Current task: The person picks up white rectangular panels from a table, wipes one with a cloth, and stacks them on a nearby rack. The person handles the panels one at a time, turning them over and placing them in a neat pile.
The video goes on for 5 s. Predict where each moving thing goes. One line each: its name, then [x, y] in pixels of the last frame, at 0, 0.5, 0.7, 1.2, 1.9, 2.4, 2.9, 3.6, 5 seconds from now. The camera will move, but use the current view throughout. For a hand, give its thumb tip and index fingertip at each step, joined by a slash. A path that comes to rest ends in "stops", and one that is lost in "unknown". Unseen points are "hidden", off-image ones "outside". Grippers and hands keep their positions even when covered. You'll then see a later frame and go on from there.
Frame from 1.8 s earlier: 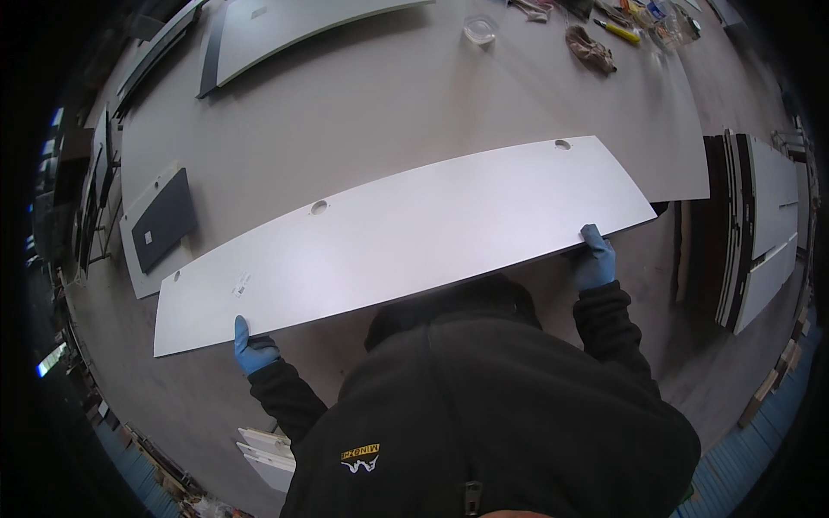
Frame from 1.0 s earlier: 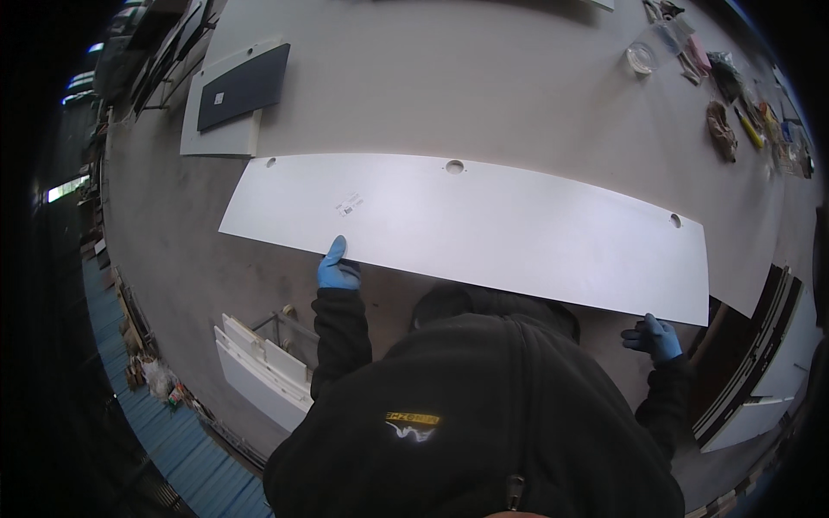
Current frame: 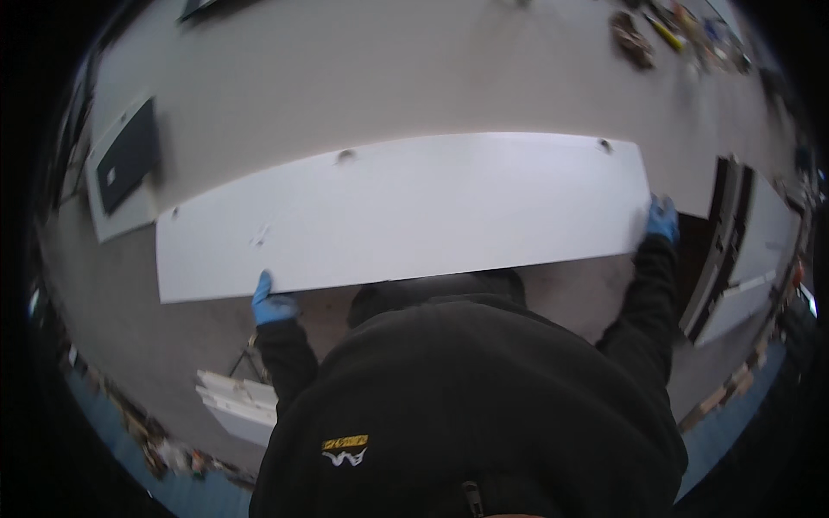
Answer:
long white panel with hinge holes and printed film: [360, 214] [375, 213] [386, 210] [371, 158] [341, 96] [341, 106] [329, 116] [346, 140] [472, 155]
left hand: [264, 273]/[267, 267] [260, 274]/[264, 267] [252, 272]/[256, 263] [190, 207]/[202, 210] [256, 178]/[269, 181] [257, 182]/[276, 190] [260, 183]/[277, 187] [287, 194]/[315, 167] [426, 207]/[423, 194]
right hand: [653, 199]/[666, 198] [668, 196]/[678, 206] [645, 206]/[660, 188] [518, 163]/[529, 122] [480, 29]/[515, 40] [487, 36]/[517, 49] [500, 47]/[536, 58] [515, 91]/[546, 104] [604, 114]/[611, 123]

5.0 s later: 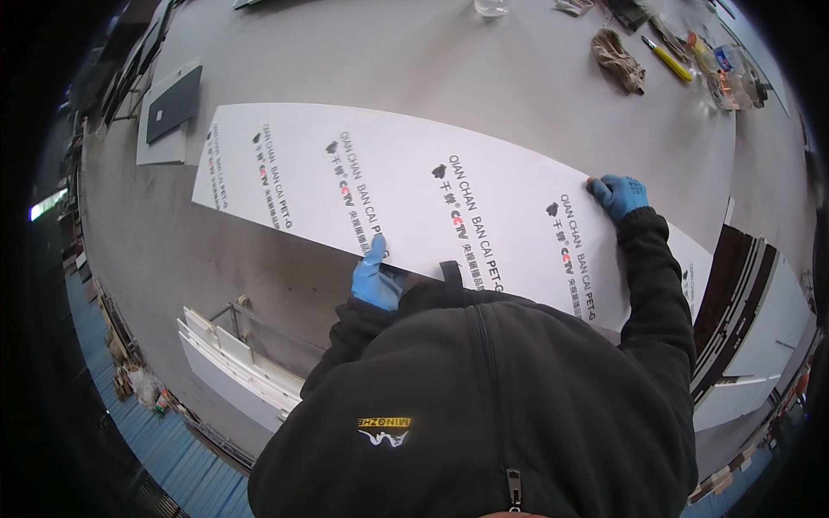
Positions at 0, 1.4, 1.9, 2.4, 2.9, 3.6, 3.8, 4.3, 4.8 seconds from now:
long white panel with hinge holes and printed film: [434, 201] [412, 196] [445, 195] [447, 199] [443, 203] [433, 208] [440, 208] [443, 204] [445, 202]
beige cloth rag: [618, 61] [618, 61] [618, 61] [618, 61] [538, 26] [391, 87] [638, 114] [677, 180] [715, 239]
left hand: [377, 239]/[385, 226] [390, 243]/[393, 229] [393, 239]/[394, 232] [391, 235]/[397, 231] [390, 235]/[399, 232] [384, 240]/[399, 242] [383, 237]/[398, 240] [375, 231]/[388, 236] [369, 227]/[384, 230]
right hand: [589, 180]/[601, 190] [581, 173]/[591, 183] [583, 162]/[600, 175] [593, 152]/[606, 166] [529, 41]/[532, 13] [397, 102]/[394, 84] [634, 117]/[636, 112] [679, 189]/[683, 190] [703, 226]/[720, 231]

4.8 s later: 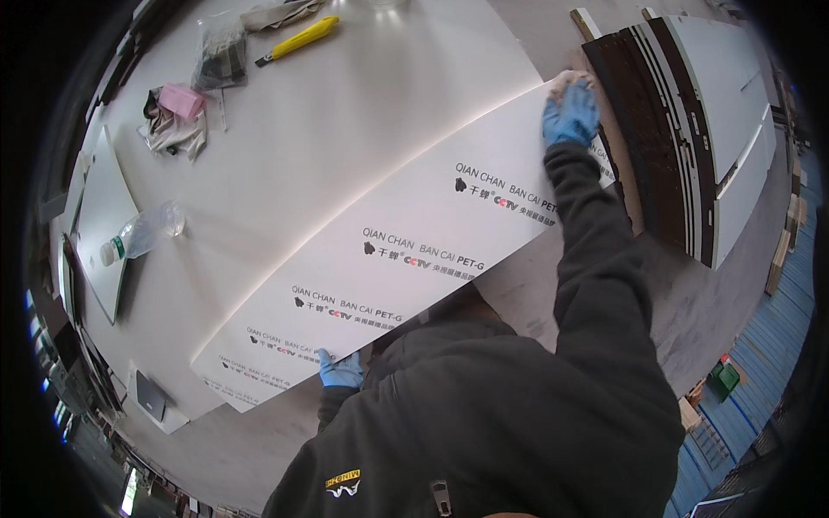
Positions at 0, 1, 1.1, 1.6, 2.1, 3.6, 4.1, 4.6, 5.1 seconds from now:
long white panel with hinge holes and printed film: [350, 282] [343, 281] [344, 279] [345, 281] [345, 281] [352, 265] [346, 281] [357, 274] [339, 282]
beige cloth rag: [570, 88] [556, 73] [502, 98] [592, 116] [515, 164] [566, 158] [523, 164] [358, 250] [323, 206]
left hand: [317, 349]/[332, 338] [316, 349]/[331, 337] [316, 347]/[331, 336] [313, 349]/[327, 336] [313, 347]/[327, 335] [316, 341]/[332, 330] [321, 339]/[337, 327] [318, 346]/[337, 329] [273, 382]/[286, 364]
right hand: [543, 93]/[566, 76] [534, 82]/[545, 71] [493, 116]/[500, 101] [579, 134]/[597, 115] [518, 190]/[529, 167] [535, 186]/[556, 164] [496, 197]/[511, 172] [365, 278]/[349, 259] [294, 253]/[298, 238]

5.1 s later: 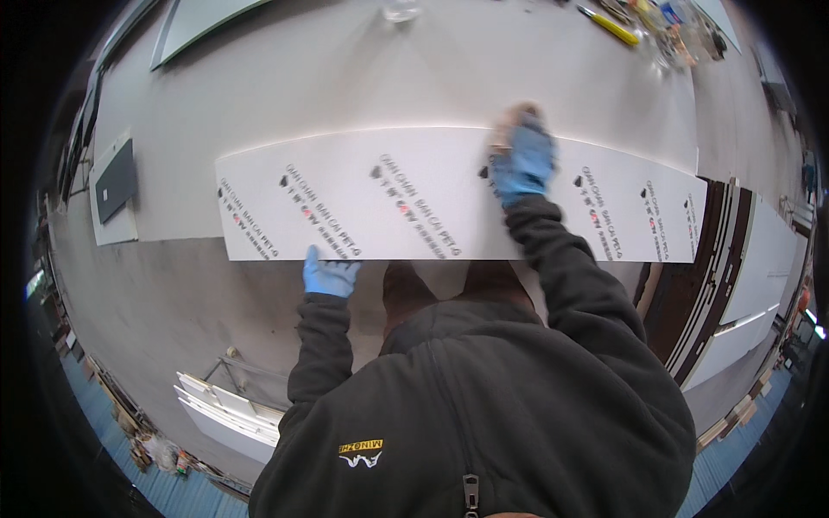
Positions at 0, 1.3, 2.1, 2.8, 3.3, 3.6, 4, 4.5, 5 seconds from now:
long white panel with hinge holes and printed film: [473, 194] [343, 182] [401, 188] [469, 188] [474, 184] [474, 187] [477, 188] [481, 192] [531, 170]
beige cloth rag: [517, 126] [280, 239] [414, 230] [355, 153] [344, 208] [502, 216] [654, 182] [592, 72] [608, 87]
left hand: [311, 244]/[332, 238] [285, 255]/[296, 237] [255, 268]/[303, 236] [250, 260]/[296, 240] [258, 246]/[299, 236] [310, 233]/[349, 231] [391, 225]/[416, 226] [401, 226]/[423, 226] [422, 181]/[437, 186]
right hand: [507, 132]/[515, 126] [265, 253]/[247, 242] [385, 250]/[364, 238] [349, 178]/[350, 158] [363, 219]/[360, 202] [496, 237]/[498, 228] [665, 178]/[661, 177] [595, 104]/[606, 83] [594, 221]/[608, 182]

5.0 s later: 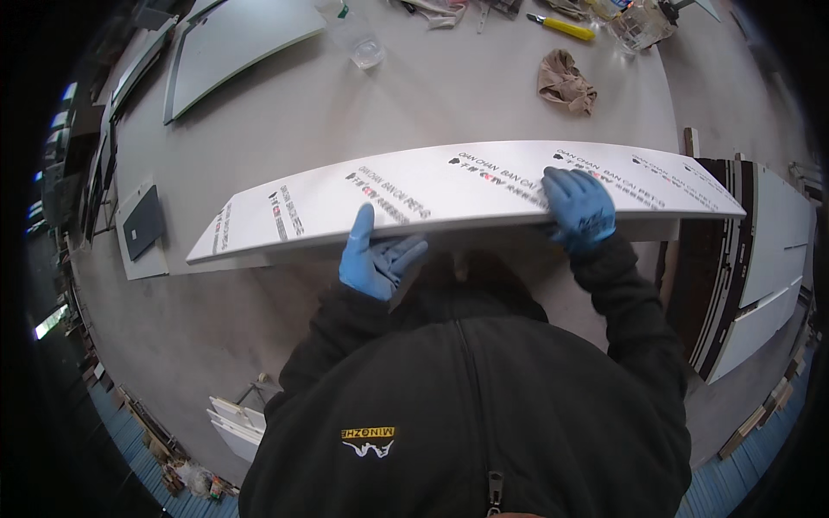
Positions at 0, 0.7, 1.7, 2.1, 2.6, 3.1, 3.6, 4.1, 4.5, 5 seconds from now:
long white panel with hinge holes and printed film: [466, 184] [482, 168] [654, 379] [680, 373] [692, 395] [684, 428] [695, 430] [706, 424] [730, 401] [752, 379]
left hand: [365, 210]/[391, 211] [370, 187]/[422, 176] [613, 345]/[616, 324] [682, 331]/[675, 326] [716, 362]/[709, 360] [703, 404]/[698, 405] [711, 427]/[711, 425] [724, 425]/[722, 422] [736, 399]/[738, 397] [758, 381]/[758, 376]
right hand: [547, 220]/[551, 179] [524, 175]/[578, 151] [685, 388]/[685, 380] [699, 384]/[696, 384] [693, 409]/[687, 412] [681, 440]/[675, 442] [682, 439]/[679, 439] [695, 429]/[693, 428] [727, 405]/[724, 407] [751, 377]/[748, 379]

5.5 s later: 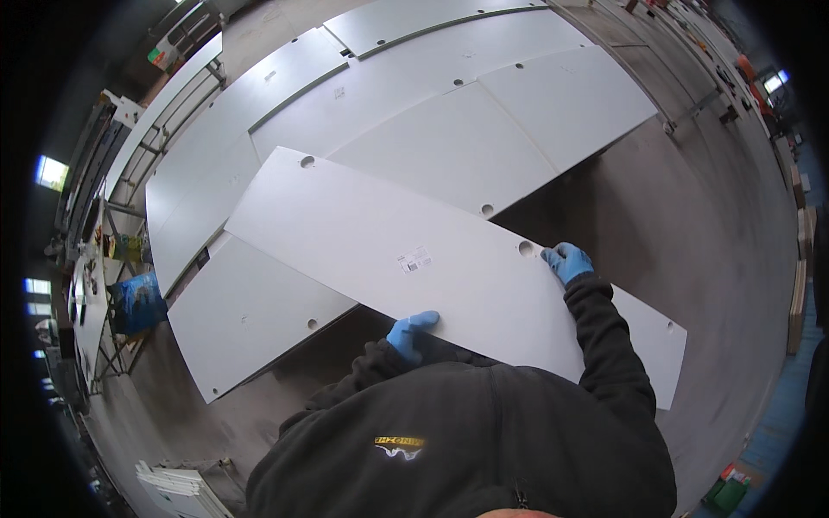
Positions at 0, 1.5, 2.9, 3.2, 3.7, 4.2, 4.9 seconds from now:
long white panel with hinge holes and printed film: [492, 298] [477, 111] [410, 72] [408, 75] [408, 76] [408, 93] [406, 75]
left hand: [435, 350]/[441, 315] [448, 141]/[454, 139] [388, 86]/[392, 89] [390, 93]/[393, 96] [392, 104]/[401, 112] [370, 103]/[373, 109] [338, 139]/[347, 141]
right hand: [545, 252]/[555, 257] [493, 68]/[497, 72] [498, 64]/[497, 59] [494, 69]/[496, 66] [497, 59]/[498, 69] [497, 74]/[496, 80] [487, 64]/[488, 69]

